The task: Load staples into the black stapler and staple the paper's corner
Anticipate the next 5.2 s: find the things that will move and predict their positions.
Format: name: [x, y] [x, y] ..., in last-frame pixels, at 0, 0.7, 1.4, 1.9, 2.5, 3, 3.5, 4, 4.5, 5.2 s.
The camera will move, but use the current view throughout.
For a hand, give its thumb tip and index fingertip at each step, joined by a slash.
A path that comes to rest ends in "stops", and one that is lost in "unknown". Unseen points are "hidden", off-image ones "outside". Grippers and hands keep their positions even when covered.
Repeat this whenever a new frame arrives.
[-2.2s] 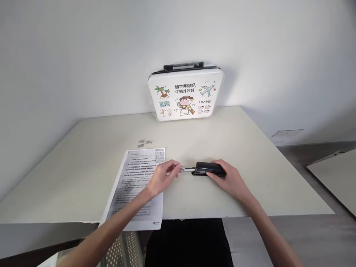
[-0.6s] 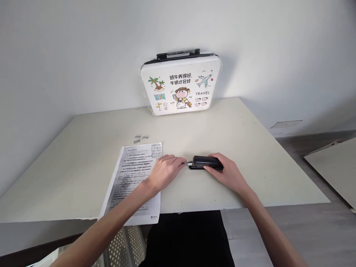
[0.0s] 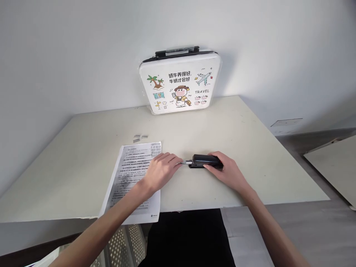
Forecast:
black stapler with orange button: [205, 161] [207, 162] [206, 162] [205, 164] [206, 165] [206, 164] [201, 165] [196, 165] stops
printed paper sheets: [134, 180] [134, 180] [134, 180] [134, 183] [164, 192] [166, 193] [172, 195] [174, 194] stops
left hand: [181, 163]/[181, 163] [179, 165]/[180, 163] [197, 166]/[193, 162] [151, 228]/[153, 187] [164, 233]/[188, 208] [180, 188]/[184, 165] [193, 178]/[195, 157] [197, 177]/[196, 154] stops
right hand: [206, 164]/[208, 160] [211, 161]/[208, 158] [211, 162]/[207, 159] [210, 164]/[207, 161] [209, 165]/[207, 161] [210, 161]/[207, 161] [195, 149]/[193, 155] [190, 152]/[187, 155] [190, 152]/[187, 153] [189, 154]/[188, 153]

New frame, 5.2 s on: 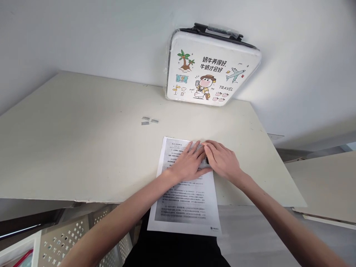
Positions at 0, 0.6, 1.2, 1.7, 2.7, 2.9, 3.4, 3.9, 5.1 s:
black stapler with orange button: [209, 160] [215, 160] [212, 161] [211, 160] [215, 158] [223, 159] [240, 161] [254, 158] [213, 160]
printed paper sheets: [185, 184] [185, 184] [186, 185] [186, 185] [184, 187] [184, 186] [184, 181] [187, 178] [243, 152]
left hand: [213, 170]/[213, 148] [214, 170]/[213, 149] [213, 170]/[211, 150] [213, 170]/[210, 151] [212, 169]/[209, 145] [211, 168]/[208, 146] [206, 167]/[210, 146] [170, 194]/[179, 169] [186, 146]/[186, 144]
right hand: [208, 148]/[202, 146] [214, 144]/[203, 142] [211, 146]/[202, 145] [209, 147]/[202, 145] [216, 147]/[207, 145] [218, 163]/[216, 157] [237, 164]/[239, 160] [248, 161]/[249, 156] [212, 163]/[212, 158]

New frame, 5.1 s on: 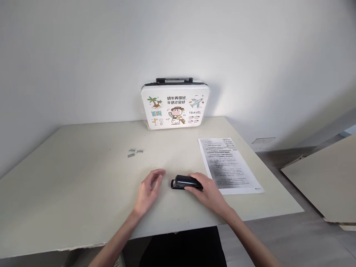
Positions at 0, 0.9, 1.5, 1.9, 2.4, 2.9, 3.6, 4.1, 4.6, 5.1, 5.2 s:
black stapler with orange button: [187, 183] [178, 187] [175, 205] [173, 217] [182, 206] [150, 181] [126, 161] stops
silver staple strip: hidden hidden hidden [162, 210] hidden hidden [120, 208] [159, 193] [247, 157] stops
left hand: [163, 174]/[165, 172] [149, 186]/[147, 179] [147, 186]/[156, 186] [150, 192]/[157, 191] [163, 218]/[166, 197] [122, 203]/[128, 199] [112, 200]/[128, 190] [147, 190]/[159, 187] [153, 191]/[157, 193] stops
right hand: [189, 186]/[189, 181] [194, 184]/[185, 178] [192, 210]/[179, 211] [187, 222]/[174, 225] [197, 212]/[188, 209] [152, 185]/[156, 179] [129, 188]/[129, 181] [164, 195]/[163, 192] [249, 160]/[251, 161] [211, 185]/[209, 187] [203, 193]/[200, 198]

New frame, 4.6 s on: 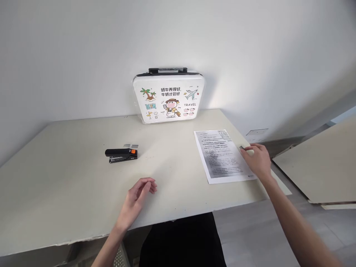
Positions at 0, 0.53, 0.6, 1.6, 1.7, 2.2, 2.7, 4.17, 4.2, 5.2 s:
black stapler with orange button: [122, 154] [122, 154] [122, 154] [124, 151] [124, 149] [124, 144] stops
printed paper sheets: [221, 155] [221, 155] [221, 155] [221, 155] [221, 155] [221, 155] [221, 155] [195, 167] [190, 169] [125, 194]
left hand: [150, 183]/[154, 185] [150, 183]/[153, 185] [151, 183]/[154, 185] [140, 165]/[133, 157] [140, 163]/[134, 154] [138, 160]/[135, 153] [136, 162]/[135, 155] [137, 162]/[136, 156] [137, 162]/[137, 156] [120, 165]/[121, 154]
right hand: [243, 150]/[245, 151] [208, 174]/[205, 177] [199, 182]/[197, 188] [191, 189]/[190, 194] [190, 188]/[190, 194] [191, 186]/[190, 191] [190, 186]/[190, 191] [208, 190]/[205, 174] [204, 193]/[201, 176] [203, 181]/[197, 184]

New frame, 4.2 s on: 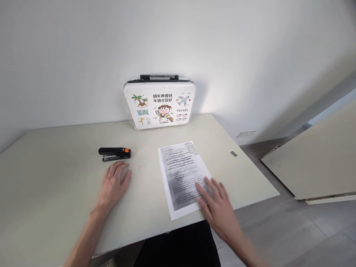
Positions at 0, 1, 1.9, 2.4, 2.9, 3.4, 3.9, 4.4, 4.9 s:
black stapler with orange button: [115, 154] [115, 154] [153, 163] [189, 184] stops
printed paper sheets: [185, 177] [115, 209] [120, 208] stops
silver staple strip: [128, 153] [128, 153] [128, 153] [128, 153] [128, 153] [128, 153] [128, 153] [140, 154] [166, 189]
left hand: [129, 172]/[129, 165] [110, 176]/[112, 165] [150, 165]/[146, 163] [186, 187]/[185, 184] [180, 190]/[176, 188] [163, 191]/[163, 189] [124, 159]/[126, 156] [138, 155]/[138, 155] [163, 190]/[166, 186]
right hand: [199, 201]/[196, 184] [198, 189]/[193, 192] [199, 189]/[194, 191] [208, 180]/[200, 177] [207, 181]/[199, 178] [194, 190]/[195, 179] stops

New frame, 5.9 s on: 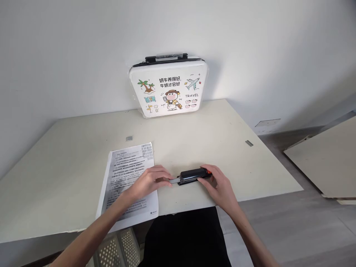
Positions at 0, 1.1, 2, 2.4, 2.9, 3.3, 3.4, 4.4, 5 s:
black stapler with orange button: [194, 176] [192, 177] [193, 177] [186, 179] [183, 180] stops
printed paper sheets: [130, 182] [123, 192] [133, 223] [145, 219] [147, 218] [144, 218] [145, 219] [145, 218] [144, 215]
left hand: [173, 185]/[175, 181] [137, 223]/[147, 199] [165, 211]/[168, 183] [185, 193]/[183, 165] [188, 192]/[183, 163] [187, 193]/[184, 164] stops
right hand: [201, 178]/[200, 168] [200, 181]/[200, 172] [199, 173]/[198, 168] [177, 161]/[175, 162] [174, 163]/[172, 162] [175, 163]/[172, 163] [174, 163]/[172, 163] [174, 165]/[172, 165] [175, 166]/[172, 162]

